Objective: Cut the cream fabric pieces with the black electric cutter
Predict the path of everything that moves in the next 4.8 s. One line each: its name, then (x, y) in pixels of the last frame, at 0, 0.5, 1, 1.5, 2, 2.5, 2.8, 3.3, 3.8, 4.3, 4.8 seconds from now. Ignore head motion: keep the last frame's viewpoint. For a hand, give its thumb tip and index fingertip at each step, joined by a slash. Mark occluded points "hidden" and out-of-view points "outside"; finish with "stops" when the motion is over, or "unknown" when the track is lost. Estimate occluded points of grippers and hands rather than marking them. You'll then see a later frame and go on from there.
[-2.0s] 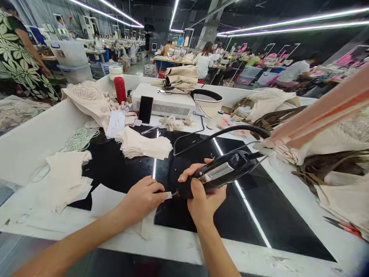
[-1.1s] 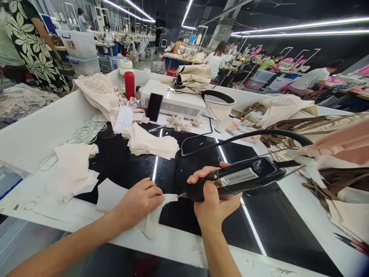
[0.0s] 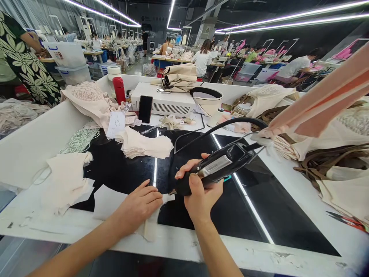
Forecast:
black electric cutter: (214, 167) (204, 169) (213, 169) (214, 174) (222, 176) (216, 176) (223, 186) (230, 200) (234, 203) (224, 187) (219, 180)
left hand: (202, 206)/(207, 206) (203, 206)/(207, 206) (203, 206)/(207, 206) (202, 207)/(207, 206) (202, 207)/(208, 206) (196, 208)/(205, 207) (187, 209)/(202, 203) (192, 208)/(202, 207) (201, 215)/(209, 208) (212, 230)/(211, 211) (212, 231)/(211, 212)
right hand: (233, 173)/(246, 160) (226, 172)/(239, 160) (231, 172)/(245, 161) (233, 180)/(245, 165) (239, 179)/(252, 166) (234, 180)/(249, 167) (233, 186)/(252, 173) (235, 196)/(258, 184) (233, 198)/(256, 185) (234, 185)/(251, 170) (229, 178)/(243, 165)

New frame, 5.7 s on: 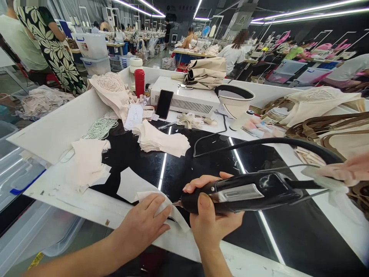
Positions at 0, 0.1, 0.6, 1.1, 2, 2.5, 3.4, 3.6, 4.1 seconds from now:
black electric cutter: (239, 193) (240, 191) (233, 187) (238, 189) (245, 178) (273, 203) (258, 192) (260, 194) (257, 190)
cream fabric piece: (147, 196) (147, 196) (147, 197) (147, 196) (152, 195) (164, 199) (164, 192) (164, 192) (163, 196)
left hand: (215, 225)/(214, 209) (216, 226)/(214, 209) (213, 232)/(216, 212) (214, 228)/(215, 210) (189, 201)/(204, 200) (201, 203)/(204, 201) (216, 207)/(223, 206) (217, 209)/(224, 205) (213, 211)/(223, 210)
right hand: (241, 188)/(264, 176) (243, 187)/(265, 174) (240, 183)/(260, 171) (245, 185)/(265, 172) (252, 178)/(271, 166) (278, 205)/(297, 187) (263, 193)/(284, 179) (264, 196)/(283, 179) (261, 192)/(280, 176)

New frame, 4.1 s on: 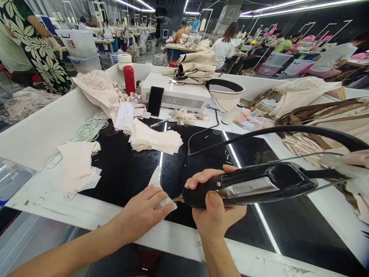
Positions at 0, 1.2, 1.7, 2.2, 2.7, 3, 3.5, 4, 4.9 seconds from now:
black electric cutter: (247, 186) (226, 179) (230, 181) (232, 183) (232, 184) (232, 184) (227, 177) (220, 172) (224, 176)
cream fabric piece: (156, 199) (154, 201) (145, 216) (146, 217) (145, 219) (145, 219) (145, 219) (145, 221) (145, 217)
left hand: (207, 210)/(217, 208) (211, 212)/(216, 205) (202, 199)/(205, 193) (203, 210)/(209, 199) (203, 212)/(209, 199) (203, 213)/(210, 200) (203, 214)/(210, 200) (203, 214)/(210, 200) (197, 192)/(205, 191)
right hand: (250, 188)/(268, 171) (236, 180)/(253, 164) (237, 183)/(254, 167) (234, 183)/(254, 167) (234, 183)/(254, 166) (234, 183)/(254, 166) (232, 175)/(251, 160) (228, 169)/(246, 156) (229, 175)/(249, 161)

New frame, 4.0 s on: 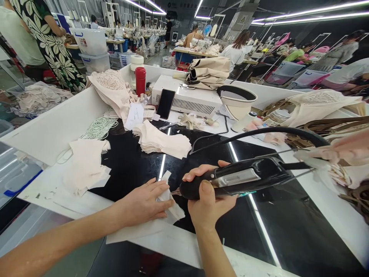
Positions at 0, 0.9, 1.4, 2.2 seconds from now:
black electric cutter: (234, 178) (239, 183) (237, 176) (229, 167)
left hand: (209, 218)/(216, 205) (204, 195)/(212, 195) (205, 199)/(212, 197) (205, 199)/(212, 198)
right hand: (243, 176)/(263, 164) (245, 183)/(266, 170) (245, 175)/(265, 163) (239, 163)/(257, 154)

